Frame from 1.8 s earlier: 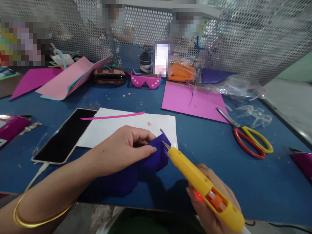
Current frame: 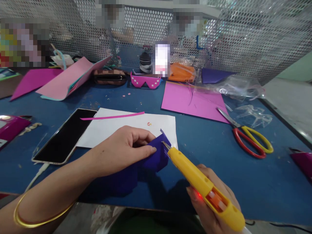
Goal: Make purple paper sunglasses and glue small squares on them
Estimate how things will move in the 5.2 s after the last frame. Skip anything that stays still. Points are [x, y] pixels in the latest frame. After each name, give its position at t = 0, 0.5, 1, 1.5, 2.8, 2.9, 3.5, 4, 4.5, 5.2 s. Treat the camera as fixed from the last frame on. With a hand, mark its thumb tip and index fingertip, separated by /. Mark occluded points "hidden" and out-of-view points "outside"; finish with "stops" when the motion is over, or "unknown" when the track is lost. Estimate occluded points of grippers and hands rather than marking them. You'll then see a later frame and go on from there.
purple paper sunglasses: [142, 163] [142, 163] [142, 164] [138, 158] [113, 134] [114, 135] [114, 135] [114, 136] [116, 136] [118, 141]
yellow hot glue gun: [204, 187] [203, 189] [205, 187] [241, 171] [190, 150] stops
left hand: [159, 149]/[160, 154] [160, 149]/[160, 153] [159, 149]/[158, 153] [156, 143]/[154, 146] [126, 116]/[130, 109] [127, 117]/[131, 111] [128, 116]/[132, 111] [129, 117]/[133, 110] [128, 119]/[131, 110] [136, 123]/[134, 114]
right hand: [189, 183]/[191, 188] [187, 186]/[190, 188] [189, 186]/[190, 183] [217, 175]/[214, 164] [154, 125]/[154, 126] [154, 125]/[154, 126] [156, 123]/[156, 124] [157, 126]/[156, 128] [157, 127]/[156, 129] [161, 118]/[162, 115]

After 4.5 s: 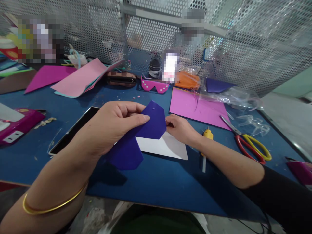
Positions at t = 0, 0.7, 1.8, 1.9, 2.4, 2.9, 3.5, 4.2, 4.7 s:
purple paper sunglasses: [136, 133] [139, 138] [146, 154] [146, 154] [147, 153] [150, 152] [151, 153] stops
small pale paper square: hidden [173, 122] hidden hidden [177, 132] [169, 137] stops
left hand: [150, 118]/[149, 111] [157, 123]/[152, 115] [167, 139]/[169, 140] [166, 139]/[168, 141] [166, 137]/[168, 139] [169, 138]/[169, 140] [169, 139]/[169, 141] [170, 143]/[170, 138] [171, 141]/[170, 139]
right hand: [166, 128]/[165, 130] [174, 120]/[175, 117] [174, 134]/[168, 136] [174, 135]/[168, 139] [181, 132]/[175, 134] [171, 138]/[172, 141] [174, 137]/[173, 141] [177, 137]/[177, 142] [177, 138]/[176, 142]

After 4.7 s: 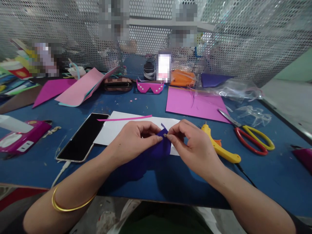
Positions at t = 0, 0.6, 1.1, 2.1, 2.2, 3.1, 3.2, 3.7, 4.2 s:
purple paper sunglasses: [148, 152] [148, 152] [148, 152] [150, 152] [150, 152] [149, 150] [148, 150] [136, 137] [140, 143]
yellow hot glue gun: [216, 146] [216, 146] [216, 146] [216, 146] [216, 146] [216, 146] [216, 146] [209, 143] hidden
small pale paper square: [165, 135] [164, 136] [164, 136] [164, 136] [164, 136] [166, 128] [164, 128] [149, 112] [156, 119]
left hand: [164, 138]/[165, 136] [166, 137]/[165, 138] [165, 138]/[164, 139] [165, 137]/[165, 138] [165, 137]/[165, 139] [166, 138]/[165, 136] [165, 138]/[164, 138] [152, 124]/[149, 123] [158, 130]/[157, 129]
right hand: [171, 135]/[170, 139] [170, 137]/[171, 141] [171, 133]/[173, 127] [165, 137]/[169, 125] [166, 137]/[169, 125] [169, 130]/[170, 122] [174, 130]/[174, 121] [224, 152]/[215, 141] unknown

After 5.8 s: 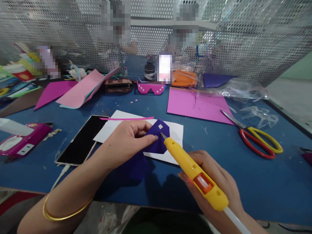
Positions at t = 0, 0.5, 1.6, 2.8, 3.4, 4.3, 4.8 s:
right hand: [182, 169]/[184, 165] [182, 169]/[185, 166] [182, 168]/[187, 169] [182, 169]/[189, 171] [182, 169]/[189, 171] [182, 167]/[188, 170] [182, 169]/[190, 173]

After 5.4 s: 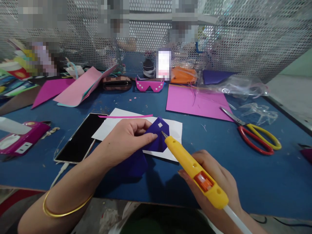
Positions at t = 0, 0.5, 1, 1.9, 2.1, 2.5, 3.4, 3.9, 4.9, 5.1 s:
purple paper sunglasses: [143, 149] [143, 148] [142, 147] [128, 132] [128, 132] [131, 134] [131, 135] [132, 137] [140, 143] [141, 144]
yellow hot glue gun: [195, 171] [198, 177] [219, 161] [202, 154] stops
small pale paper square: [160, 125] [159, 124] [158, 123] [139, 104] [139, 105] [143, 107] [144, 108] [145, 110] [155, 117] [156, 117]
left hand: [160, 136]/[161, 136] [160, 135]/[160, 135] [159, 135]/[157, 135] [144, 117]/[141, 115] [143, 117]/[140, 115] [145, 120]/[143, 118] [146, 121]/[144, 120] [147, 122]/[146, 120] [157, 127]/[159, 124] [157, 127]/[156, 117]
right hand: [182, 166]/[188, 168] [183, 168]/[187, 168] [197, 159]/[202, 154] [178, 130]/[173, 131] [167, 129]/[163, 132] [165, 133]/[163, 134] [165, 132]/[164, 134] [166, 131]/[165, 133] [170, 127]/[170, 129] [168, 129]/[168, 130]

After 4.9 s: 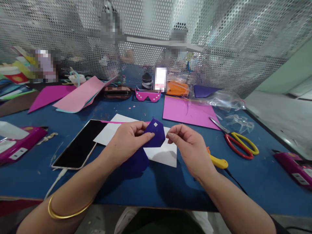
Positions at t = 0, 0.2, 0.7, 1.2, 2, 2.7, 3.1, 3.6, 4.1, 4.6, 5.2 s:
purple paper sunglasses: [142, 148] [142, 148] [147, 146] [148, 152] [148, 154] [149, 155] [149, 153] stops
small pale paper square: [156, 124] [156, 124] [160, 124] [159, 126] [161, 129] [162, 130] [162, 128] [162, 129] stops
left hand: [158, 133]/[158, 130] [157, 133]/[156, 125] [157, 134]/[151, 126] [158, 139]/[160, 140] [161, 140]/[162, 141] [161, 142]/[163, 143] [161, 141]/[154, 137] [165, 143]/[165, 136] [165, 140]/[164, 139] [166, 139]/[164, 140] [167, 139]/[162, 142]

